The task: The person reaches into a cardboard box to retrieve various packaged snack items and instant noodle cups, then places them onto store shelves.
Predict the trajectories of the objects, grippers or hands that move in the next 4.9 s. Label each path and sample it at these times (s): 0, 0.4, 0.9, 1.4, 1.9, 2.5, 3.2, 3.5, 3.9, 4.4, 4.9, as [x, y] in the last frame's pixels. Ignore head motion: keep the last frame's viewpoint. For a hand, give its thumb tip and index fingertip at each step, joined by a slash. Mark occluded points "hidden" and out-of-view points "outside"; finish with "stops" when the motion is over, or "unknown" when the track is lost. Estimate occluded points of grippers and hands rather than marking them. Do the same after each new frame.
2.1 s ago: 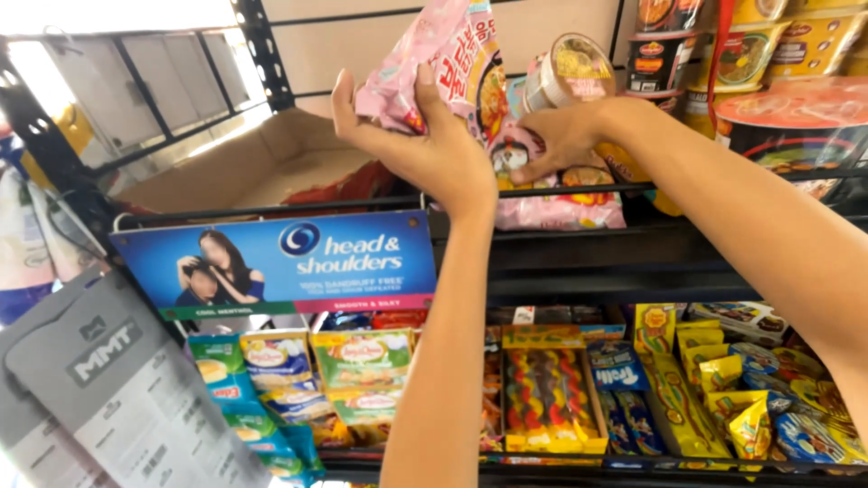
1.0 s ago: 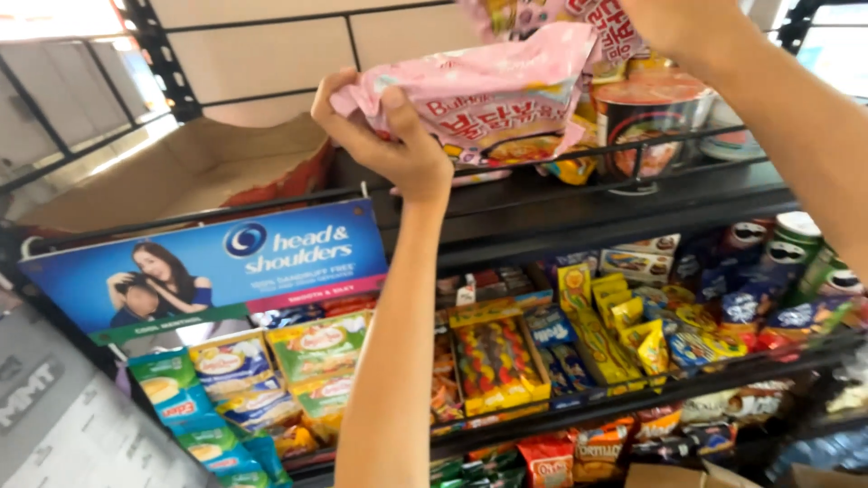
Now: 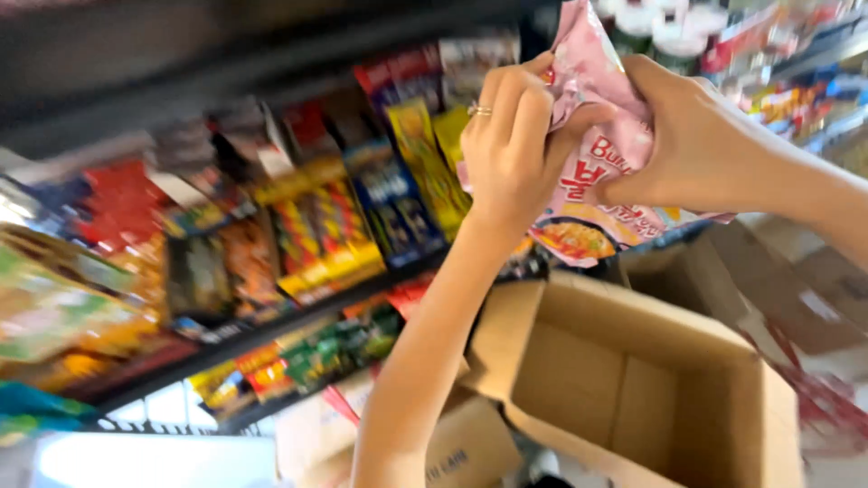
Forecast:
pink Buldak noodle packet: [559, 115] [605, 298] [567, 354] [548, 403] [574, 377] [612, 352] hidden hidden hidden hidden hidden
pink Buldak noodle packet: [599, 169] [633, 306] [575, 347] [557, 392] [581, 366] [616, 341] hidden hidden hidden hidden hidden
pink Buldak noodle packet: [194, 2] [194, 2] [194, 2] [194, 2] [194, 2] [194, 2] [194, 2] outside outside outside outside
left hand: [602, 110]/[542, 120] [624, 320]/[600, 259] [562, 346]/[562, 327] [564, 395]/[562, 377] [579, 366]/[579, 353] [572, 252]/[547, 262] outside outside outside outside outside
right hand: [602, 197]/[615, 105] [641, 322]/[631, 268] [587, 374]/[580, 342] [571, 400]/[561, 392] [608, 363]/[602, 345] [647, 226]/[643, 214] outside outside outside outside outside

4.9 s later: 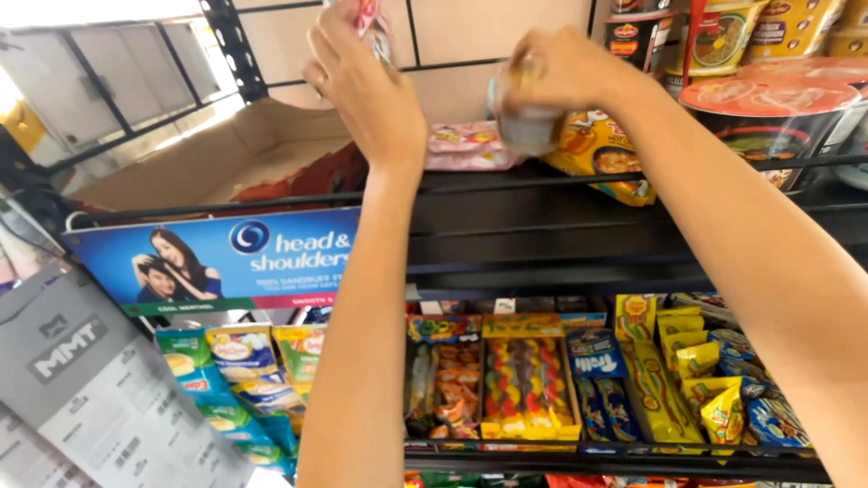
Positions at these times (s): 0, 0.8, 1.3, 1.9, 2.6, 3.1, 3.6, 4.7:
pink Buldak noodle packet: [369, 24] outside outside outside outside outside [580, 135] outside
pink Buldak noodle packet: [469, 146] [469, 146] [476, 144] [530, 92] [547, 170] [549, 99] hidden outside
noodle cup with yellow lid: [529, 115] [368, 170] [381, 182] stops
left hand: [378, 57]/[346, 13] [374, 48]/outside [370, 46]/outside [369, 43]/[341, 11] [371, 40]/[362, 3] [385, 37]/[385, 5] [648, 153]/[598, 108] outside
right hand: [506, 96]/[525, 50] [442, 180]/[409, 169] [518, 159]/[518, 148] outside [528, 161]/[552, 105] [587, 110]/[594, 27] unknown

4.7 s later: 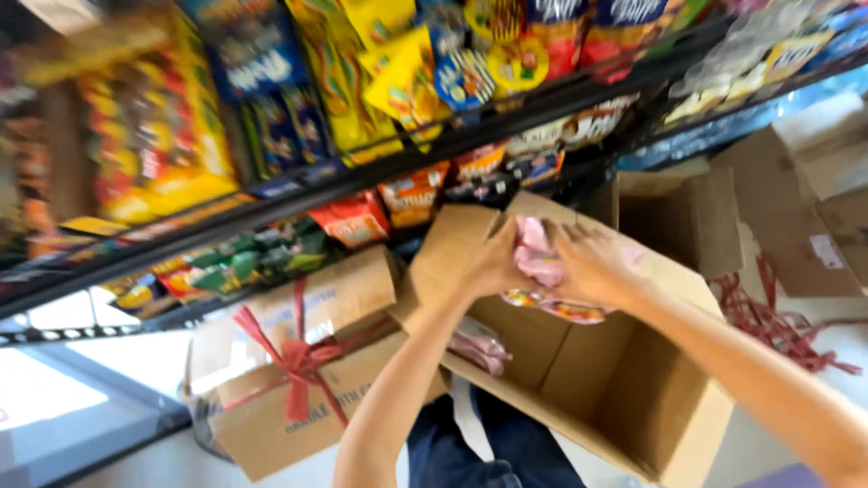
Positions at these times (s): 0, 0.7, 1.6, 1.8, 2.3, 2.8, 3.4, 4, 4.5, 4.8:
pink Buldak noodle packet: [532, 260] [489, 311] [498, 319] [503, 323] [502, 316] hidden hidden hidden hidden hidden
pink Buldak noodle packet: [559, 271] [497, 294] [501, 299] [506, 304] [506, 301] hidden hidden hidden hidden hidden
left hand: [544, 289]/[528, 210] [481, 296]/[484, 265] [514, 326]/[507, 284] [501, 307]/[506, 289] [495, 306]/[494, 301] [300, 201]/[264, 227] unknown
right hand: [545, 299]/[545, 218] [500, 316]/[503, 282] [504, 283]/[500, 280] [494, 285]/[494, 286] [513, 286]/[508, 283] [463, 189]/[448, 174] unknown

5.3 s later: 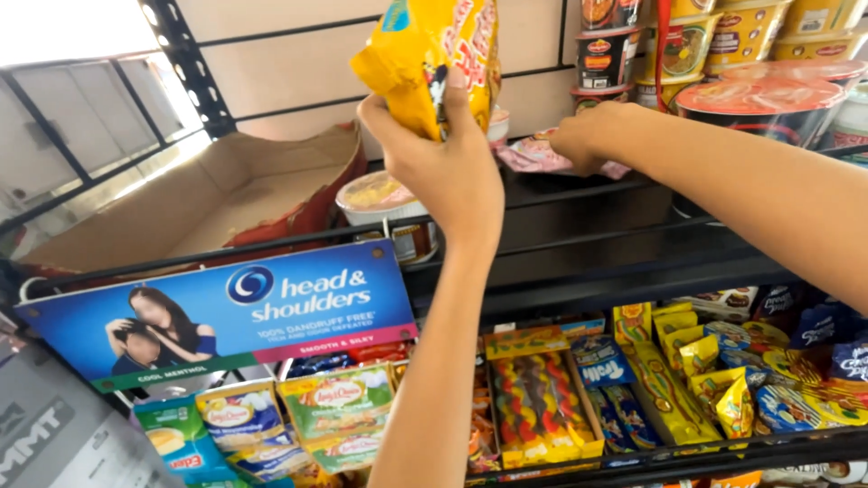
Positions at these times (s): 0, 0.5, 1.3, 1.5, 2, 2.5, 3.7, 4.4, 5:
pink Buldak noodle packet: [553, 155] [546, 218] [553, 33] [600, 28] [756, 158] outside outside outside outside
yellow Buldak noodle packet: [434, 65] [427, 67] [396, 70] [391, 61] [624, 216] outside outside outside outside
left hand: [456, 72]/[404, 84] [447, 77]/[391, 89] [413, 100]/[341, 107] [411, 110]/[338, 119] [753, 287]/[638, 219] outside/[807, 417] outside outside outside
right hand: [591, 184]/[582, 160] [511, 181]/[510, 169] [589, 9]/outside outside [841, 193]/[791, 154] outside outside outside outside

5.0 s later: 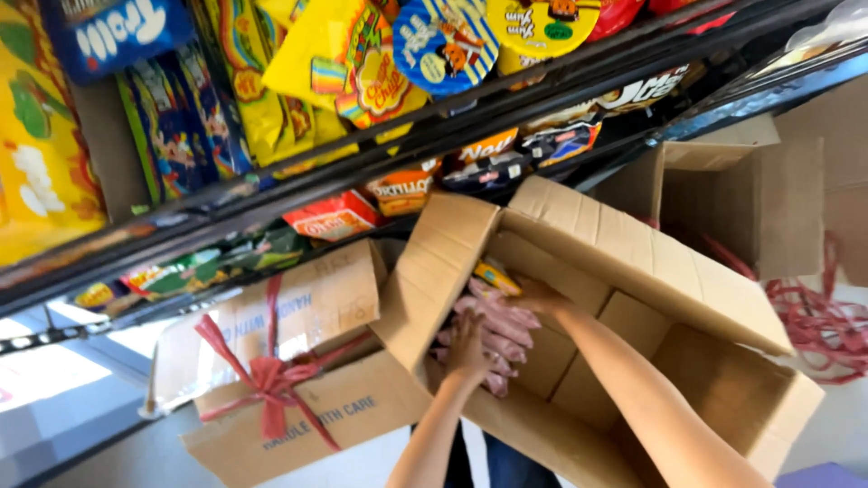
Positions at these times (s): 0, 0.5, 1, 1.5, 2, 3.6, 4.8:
pink Buldak noodle packet: [502, 306] [515, 321] stops
yellow Buldak noodle packet: [496, 278] [510, 284] [524, 304] stops
left hand: [494, 359]/[480, 315] [476, 344]/[472, 334] outside unknown
right hand: [501, 307]/[504, 277] [548, 311]/[549, 289] [675, 387]/[666, 355] unknown

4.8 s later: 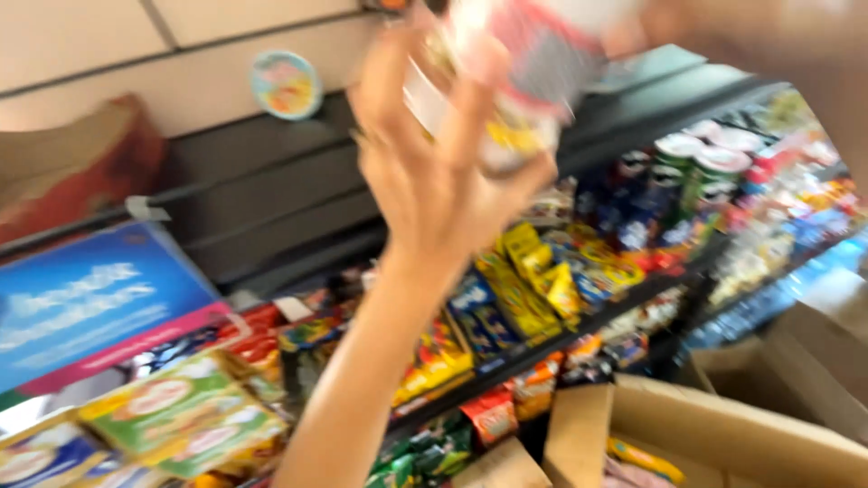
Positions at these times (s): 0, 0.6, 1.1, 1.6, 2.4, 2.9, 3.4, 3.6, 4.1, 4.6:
noodle cup with yellow lid: [475, 115] [748, 350] [667, 410] [631, 414] [643, 419] [622, 426] hidden hidden hidden hidden
pink and white noodle cup: [536, 47] [777, 304] [715, 397] [699, 412] [689, 429] [686, 430] [642, 414] [636, 422] [630, 436] [630, 436]
left hand: [517, 148]/[506, 67] [781, 367]/[725, 271] [700, 430]/[665, 376] [658, 433]/[625, 391] [660, 426]/[647, 406] [637, 422]/[624, 410] [643, 433]/[630, 411] [646, 443]/[631, 425] [654, 440]/[635, 416] [659, 353]/[654, 351]
right hand: [679, 53]/outside [819, 350]/[771, 241] [731, 418]/[716, 363] [696, 433]/[716, 382] [674, 437]/[701, 407] [678, 439]/[698, 408] [649, 428]/[655, 398] [647, 423]/[650, 412] [695, 456]/[685, 450] [682, 353]/[675, 345]

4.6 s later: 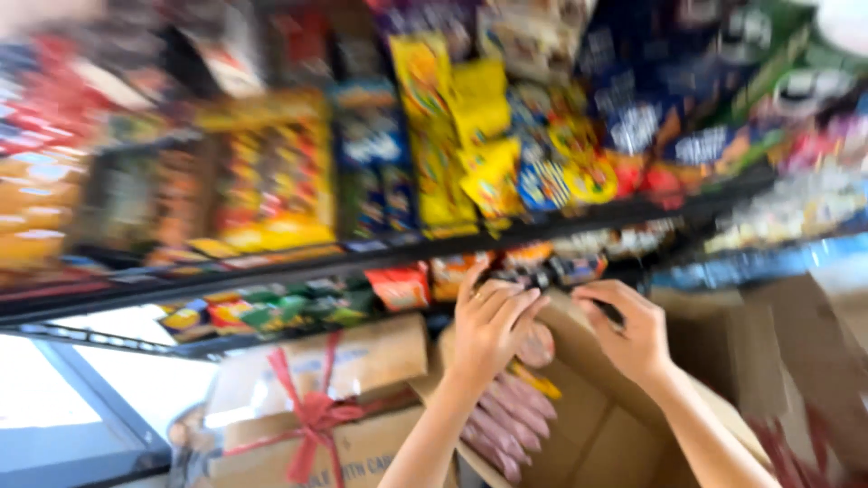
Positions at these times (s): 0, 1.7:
right hand: [585, 304]/[581, 293] outside

